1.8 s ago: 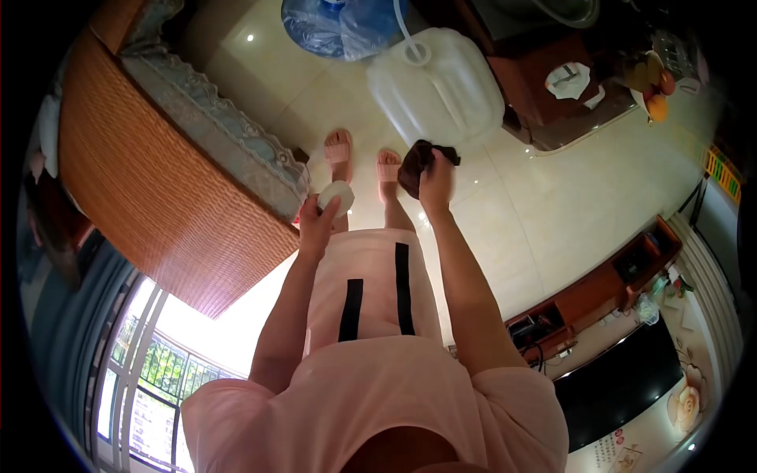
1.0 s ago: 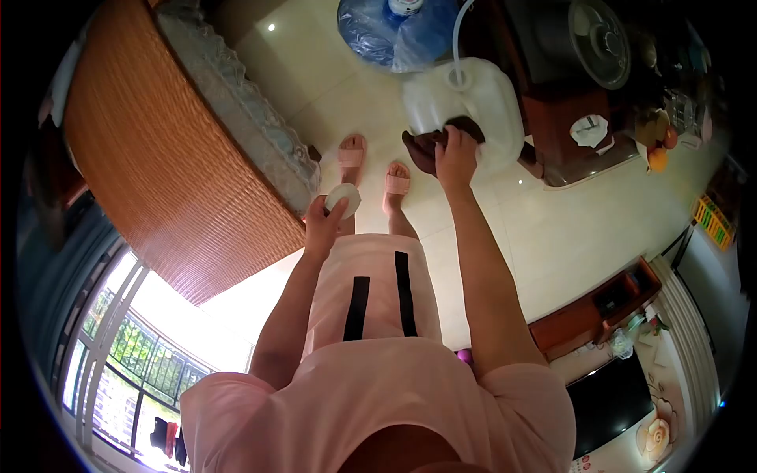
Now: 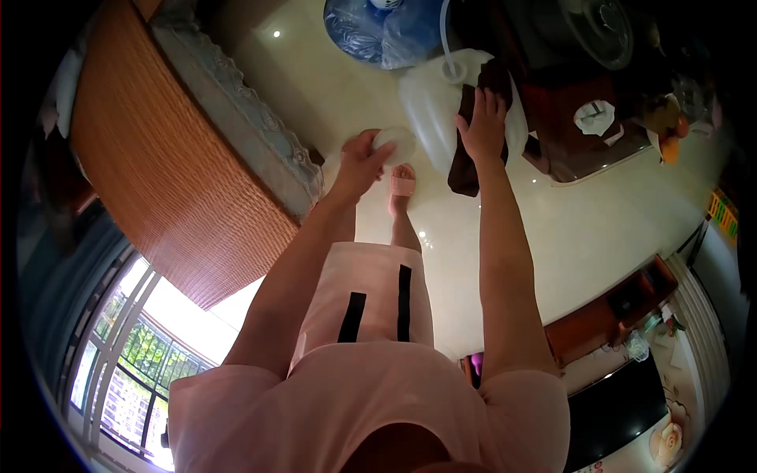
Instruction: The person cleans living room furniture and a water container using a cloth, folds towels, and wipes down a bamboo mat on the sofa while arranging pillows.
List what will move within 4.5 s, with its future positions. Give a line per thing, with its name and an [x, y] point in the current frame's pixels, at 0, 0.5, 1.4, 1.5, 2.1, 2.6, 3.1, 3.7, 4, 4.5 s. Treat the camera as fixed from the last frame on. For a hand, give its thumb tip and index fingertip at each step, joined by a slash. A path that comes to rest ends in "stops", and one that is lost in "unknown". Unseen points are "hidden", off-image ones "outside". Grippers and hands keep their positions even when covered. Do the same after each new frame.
dark brown cloth: [477, 128] [461, 218] [143, 249] [69, 214] hidden hidden hidden hidden hidden hidden
round white container cap: [394, 145] [445, 114] hidden hidden hidden hidden hidden hidden hidden hidden
left hand: [392, 146]/[388, 138] [464, 127]/[441, 99] [237, 228]/[224, 197] [141, 207]/[135, 181] unknown
right hand: [460, 113]/[480, 89] [463, 227]/[476, 214] [206, 203]/[215, 140] [139, 153]/[162, 98] unknown

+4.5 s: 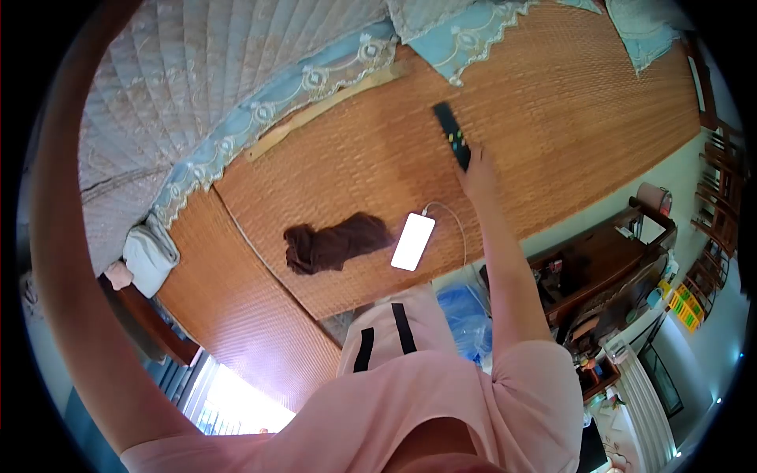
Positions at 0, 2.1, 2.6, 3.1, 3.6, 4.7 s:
dark brown cloth: [336, 244] [336, 244] [336, 244] [336, 244] [336, 244] [354, 271]
black remote control: [453, 136] [453, 156] stops
flat wooden stick: [325, 106] hidden [312, 314] [169, 300] [160, 307] [160, 307]

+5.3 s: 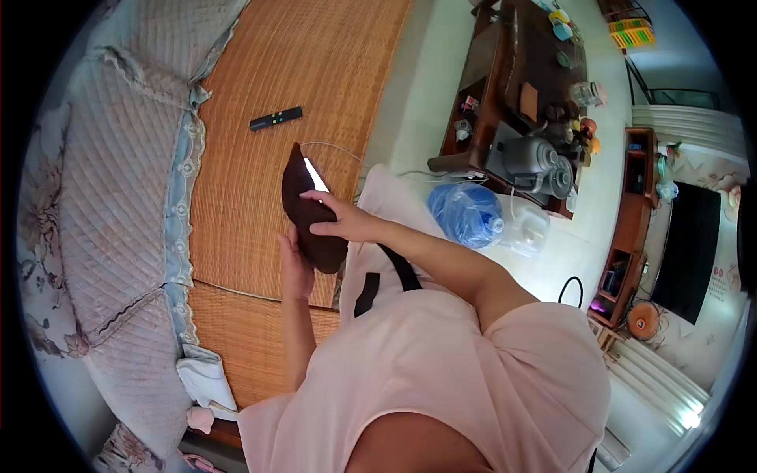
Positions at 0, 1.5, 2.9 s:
dark brown cloth: [310, 213] outside outside
left hand: [292, 231]/[303, 215] outside outside
right hand: [314, 230]/[305, 198] outside outside

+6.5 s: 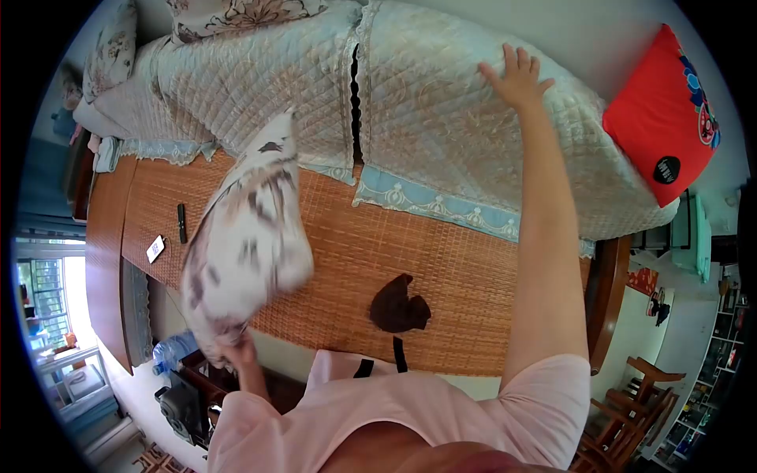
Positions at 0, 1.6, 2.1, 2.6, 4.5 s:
floral pillow: [246, 242] [305, 231] [305, 231] [305, 231] hidden

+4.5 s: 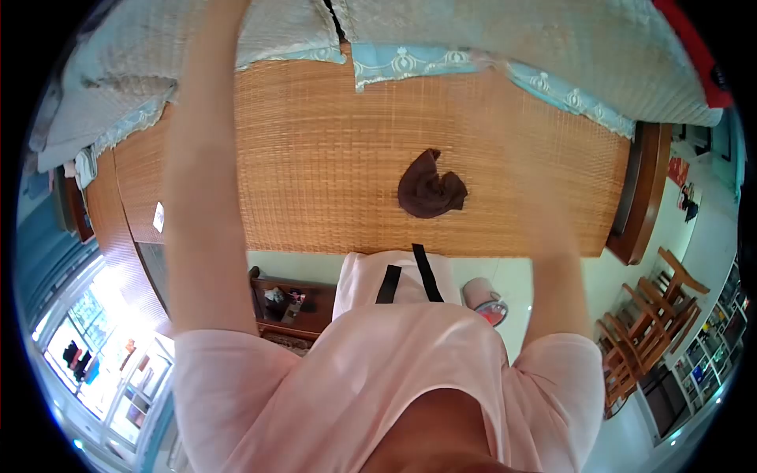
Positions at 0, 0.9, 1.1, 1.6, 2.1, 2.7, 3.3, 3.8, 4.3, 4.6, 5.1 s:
dark brown cloth: [429, 188] [535, 127] [587, 186] [522, 150] [572, 249] [420, 202] [410, 89] [290, 221] [293, 140] [348, 210] [419, 123]
left hand: outside [497, 89]/[500, 71] [485, 70]/[482, 52] [539, 111]/[542, 93] [541, 112]/[542, 91] [343, 177]/[328, 161] [277, 288]/[267, 284] [252, 298]/[249, 295] [268, 299]/[266, 297] [257, 273]/[252, 268] [218, 243]/[213, 242]
right hand: [447, 122]/[466, 86] [557, 130]/[560, 122] [591, 182]/[602, 184] [550, 147]/[550, 139] [577, 241]/[583, 247] [432, 217]/[426, 202] [342, 89]/[366, 75] [279, 238]/[273, 232] [262, 179]/[261, 164] [334, 229]/[329, 221] [354, 107]/[372, 104]

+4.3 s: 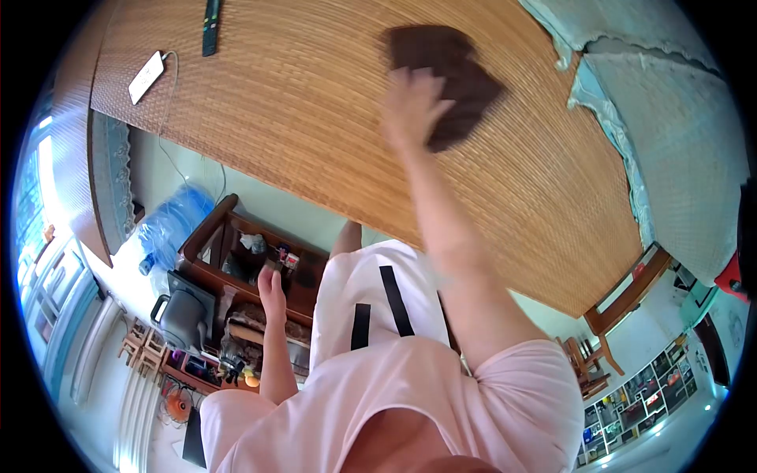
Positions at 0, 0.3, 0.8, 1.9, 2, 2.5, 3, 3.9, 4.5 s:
dark brown cloth: [445, 80] [445, 198] [565, 161] outside [215, 19] [260, 154] [419, 59] [151, 19] [208, 24]
black remote control: [212, 24] [212, 24] [212, 24] [219, 190] [193, 205] [187, 135] [219, 113] stops
smartphone with charging cable: [145, 77] [145, 77] [145, 77] [145, 77] [145, 77] [145, 77] [145, 77] [123, 218] [160, 335]
left hand: [278, 274]/[270, 267] [297, 242]/[285, 227] [235, 160]/[222, 153] [223, 208]/[210, 190] [200, 220]/[186, 204] [182, 162]/[170, 136] [178, 99]/[159, 79] [127, 226]/[118, 203] [165, 341]/[156, 321]
right hand: [393, 103]/[407, 82] [444, 226]/[441, 212] [542, 109]/[552, 119] outside [225, 29]/[222, 15] [282, 169]/[288, 160] [440, 28]/[457, 42] [147, 39]/[152, 28] [203, 16]/[225, 6]

